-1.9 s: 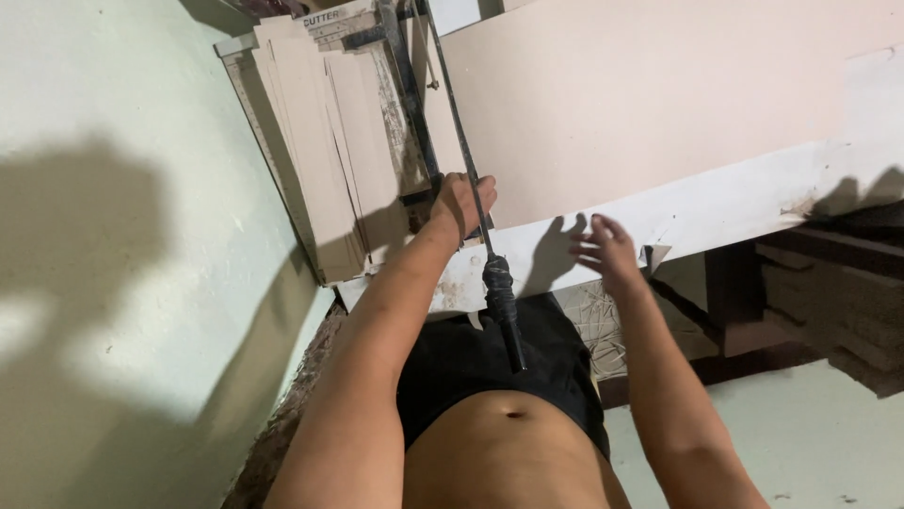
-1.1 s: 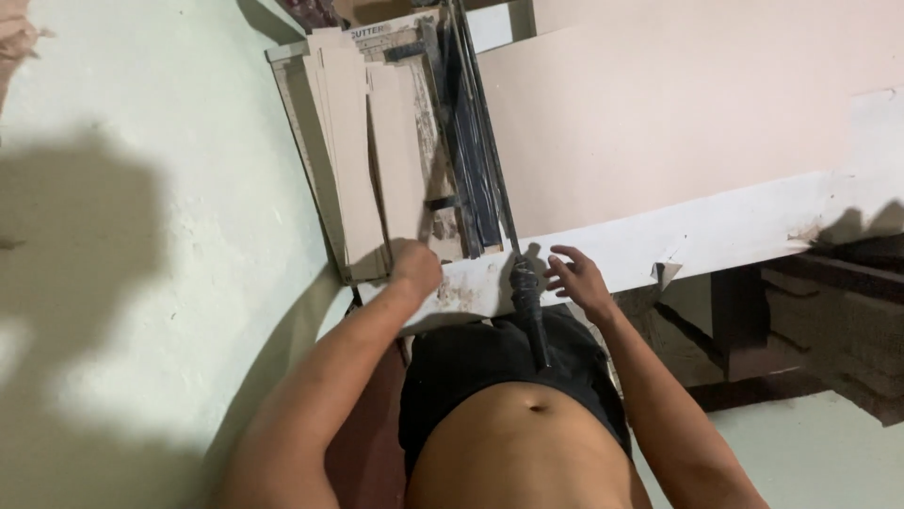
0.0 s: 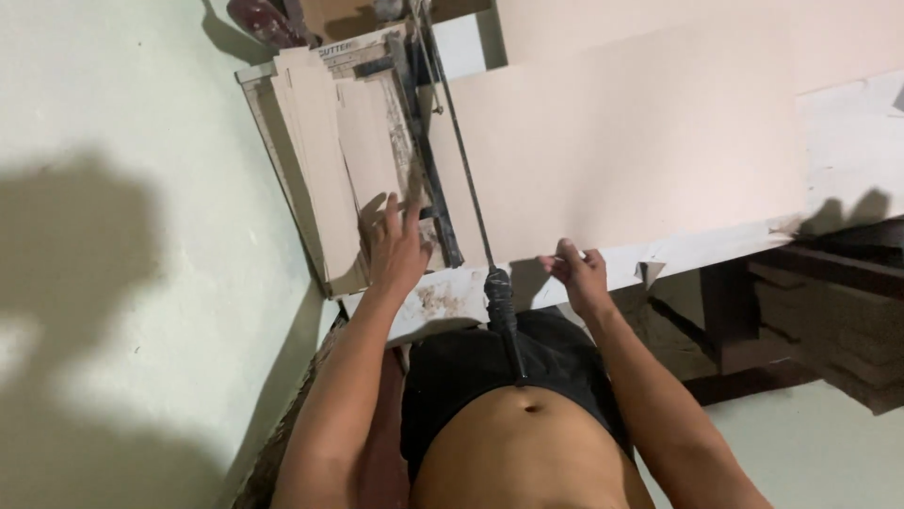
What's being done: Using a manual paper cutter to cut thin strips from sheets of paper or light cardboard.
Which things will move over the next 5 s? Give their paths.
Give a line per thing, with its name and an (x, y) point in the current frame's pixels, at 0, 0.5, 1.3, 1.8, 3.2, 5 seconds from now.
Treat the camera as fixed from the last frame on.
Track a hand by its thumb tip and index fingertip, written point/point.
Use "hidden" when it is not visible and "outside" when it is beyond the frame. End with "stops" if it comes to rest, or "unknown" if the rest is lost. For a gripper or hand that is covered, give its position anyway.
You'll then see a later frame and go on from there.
beige cardboard sheet: (614, 148) (601, 133) (600, 130) (618, 151) (599, 121) (599, 121)
left hand: (427, 243)/(418, 201) (451, 221)/(440, 149) (449, 212)/(450, 162) (410, 232)/(417, 224) (479, 223)/(463, 233) (448, 192)/(452, 186)
right hand: (564, 239)/(569, 248) (549, 221)/(546, 234) (481, 316)/(516, 263) (577, 229)/(583, 237) (516, 299)/(523, 263) (520, 272)/(513, 252)

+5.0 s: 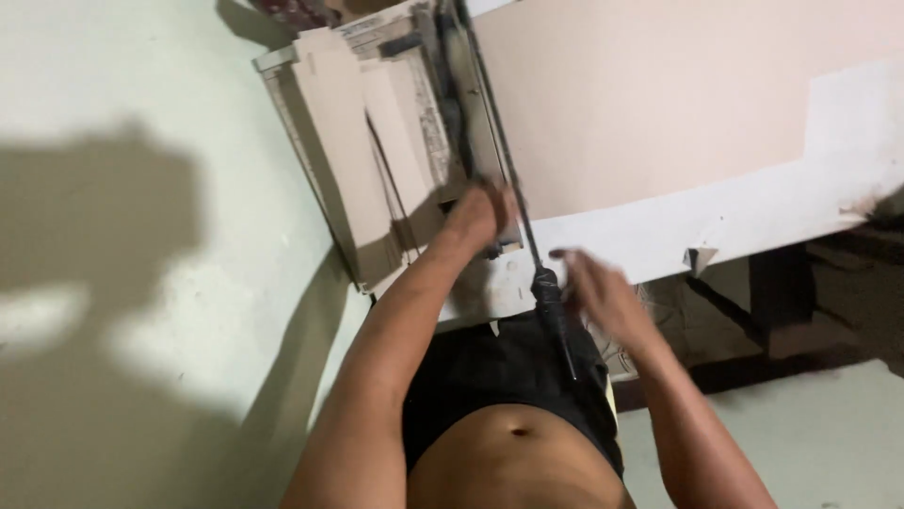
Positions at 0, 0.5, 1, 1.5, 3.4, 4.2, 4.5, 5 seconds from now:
beige cardboard sheet: (650, 102) (644, 93) (646, 123) (632, 123) (812, 65) (676, 124) (621, 136) (602, 120)
beige cardboard strip: (482, 134) (398, 154) (384, 149) (391, 144) hidden hidden hidden hidden
left hand: (475, 179)/(480, 173) (443, 249)/(450, 244) (454, 214)/(448, 188) (486, 216)/(471, 142) (470, 309)/(457, 287) (443, 202)/(410, 174) (458, 212)/(434, 175) (486, 209)/(467, 140)
right hand: (559, 271)/(550, 247) (510, 246)/(509, 210) (638, 204)/(647, 217) (581, 212)/(573, 229) outside (642, 221)/(649, 230) (570, 233)/(572, 236) (553, 214)/(551, 237)

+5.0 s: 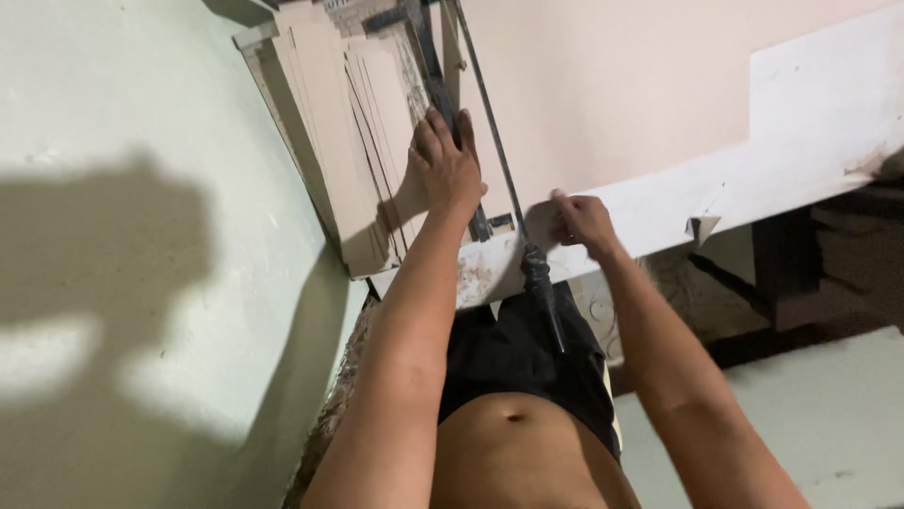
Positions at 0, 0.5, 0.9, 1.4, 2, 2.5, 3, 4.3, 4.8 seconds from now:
paper cutter blade arm with black handle: (513, 191) (500, 172) (508, 186) stops
beige cardboard sheet: (600, 85) (616, 82) (616, 82) (610, 86) (595, 73) (603, 71) (596, 99) (593, 80) (574, 91)
beige cardboard strip: hidden (473, 111) (465, 118) (388, 127) (385, 127) (385, 127) hidden hidden hidden
beige cardboard strip: hidden hidden hidden hidden hidden (471, 113) (388, 134) (392, 137) hidden
beige cardboard strip: hidden hidden hidden hidden hidden hidden hidden (467, 123) (386, 134)
left hand: (484, 186)/(462, 115) (479, 189)/(463, 113) (491, 205)/(498, 193) (461, 190)/(466, 147) (474, 184)/(459, 127) (482, 181)/(482, 170) (434, 207)/(451, 179) (499, 213)/(496, 222) (465, 188)/(464, 158)
right hand: (553, 189)/(552, 214) (517, 265)/(529, 226) (574, 212)/(579, 204) (576, 185)/(575, 199) (508, 295)/(531, 241) (559, 257)/(546, 252) (580, 206)/(582, 215) (589, 220)/(584, 218) (574, 197)/(574, 202)

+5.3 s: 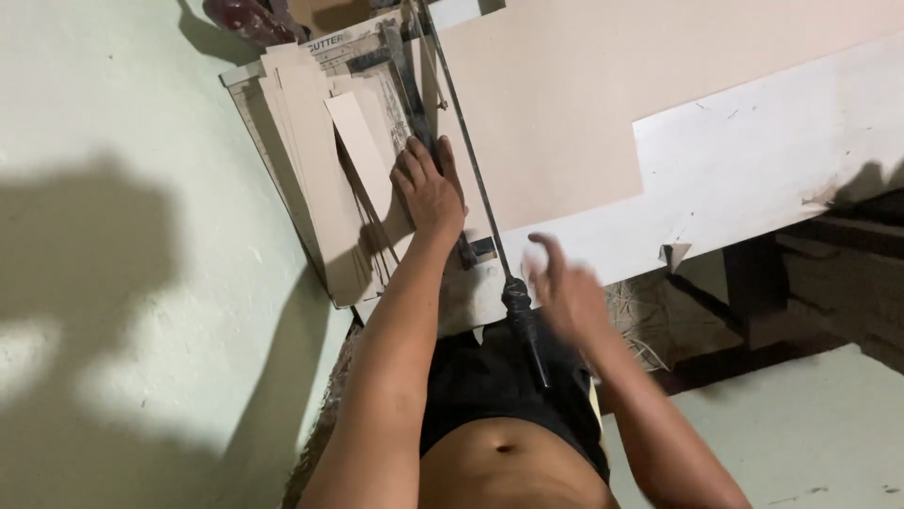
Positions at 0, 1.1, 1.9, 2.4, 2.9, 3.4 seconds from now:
beige cardboard strip: hidden hidden hidden hidden (446, 139) (376, 157)
left hand: (463, 208)/(438, 141) (425, 252)/(431, 241) (466, 203)/(445, 148) (460, 214)/(442, 144) (436, 176)/(447, 164) (394, 226)/(415, 205)
right hand: (514, 265)/(531, 247) (559, 254)/(565, 243) (544, 216)/(541, 221) (486, 322)/(514, 266) (532, 301)/(539, 274) (580, 203)/(575, 213)

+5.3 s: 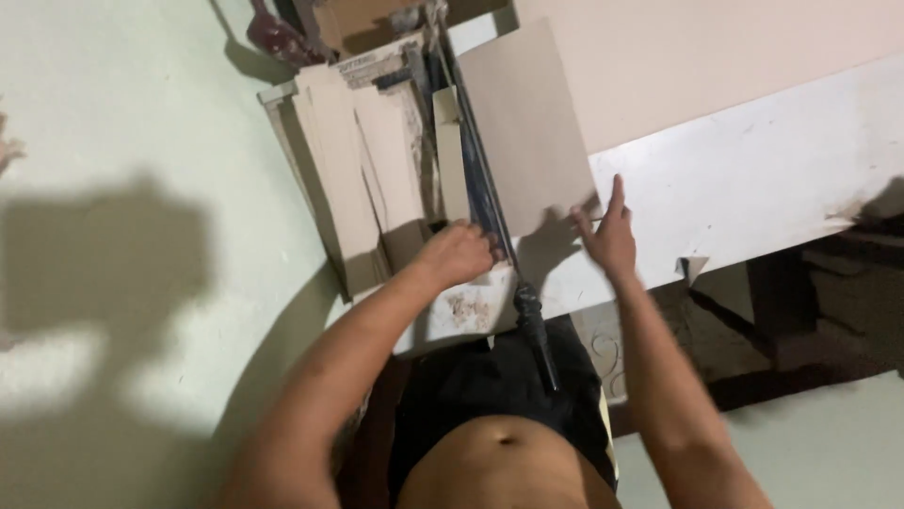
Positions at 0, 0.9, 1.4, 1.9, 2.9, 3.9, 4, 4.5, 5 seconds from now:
paper cutter blade arm with black handle: (501, 223) (501, 223) (491, 188) (501, 218) (501, 218) (499, 223) (498, 227) (502, 244) (505, 219)
beige cardboard sheet: (527, 130) (511, 141) (519, 136) (519, 136) (493, 159) (511, 157) stops
beige cardboard strip: hidden hidden (471, 146) (465, 153) (375, 178) (375, 178) (375, 178) (375, 178) hidden
beige cardboard strip: hidden hidden hidden hidden hidden (470, 164) (466, 175) (397, 188) (413, 169)
left hand: (478, 254)/(475, 265) (482, 227)/(461, 160) (482, 227)/(462, 160) (483, 242)/(491, 220) (487, 229)/(460, 161) (503, 231)/(499, 217) (505, 249)/(495, 254) (436, 241)/(430, 221) (435, 202)/(400, 177)
right hand: (573, 213)/(607, 178) (529, 268)/(566, 216) (512, 303)/(528, 265) (545, 266)/(551, 240) (551, 231)/(549, 195) (509, 323)/(528, 286) (509, 323)/(527, 288) (536, 307)/(535, 279) (531, 223)/(566, 206)

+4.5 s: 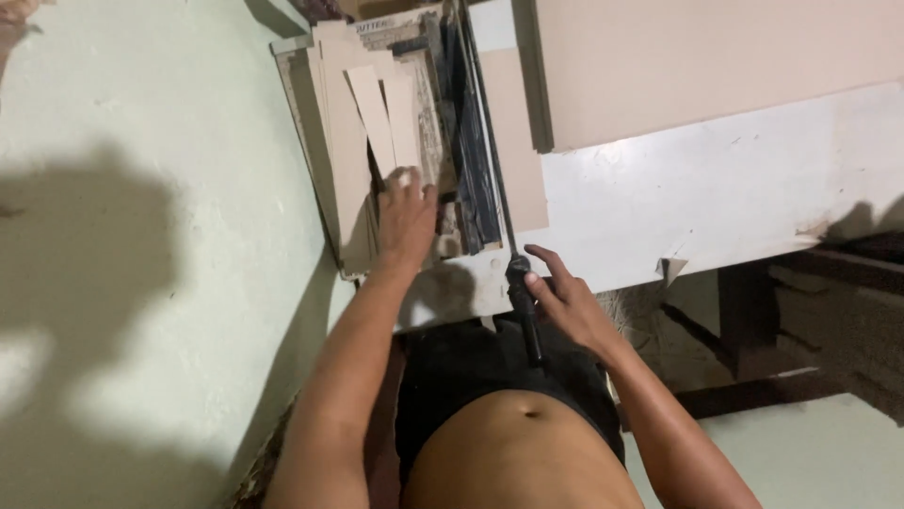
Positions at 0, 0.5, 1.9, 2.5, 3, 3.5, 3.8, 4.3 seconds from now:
paper cutter blade arm with black handle: (504, 209) (503, 200) (503, 200) (496, 162) (506, 190) stops
beige cardboard sheet: (514, 141) (513, 135) (484, 125) (507, 116) (507, 116) (516, 143) (479, 140) (476, 125)
beige cardboard strip: (404, 148) (421, 134) (420, 131) (420, 131) hidden hidden hidden hidden
beige cardboard strip: hidden hidden hidden (473, 126) (451, 151) (389, 143) stops
left hand: (434, 211)/(430, 191) (436, 174)/(406, 144) (477, 195)/(465, 128) (476, 194)/(464, 129) (475, 237)/(474, 240) (439, 213)/(445, 192) (463, 194)/(467, 166) (480, 198)/(466, 130)
right hand: (530, 275)/(529, 254) (526, 208)/(561, 196) (519, 190)/(517, 169) (509, 286)/(520, 245) (529, 204)/(546, 195) (530, 211)/(534, 187) (506, 203)/(502, 184) (513, 202)/(509, 194)

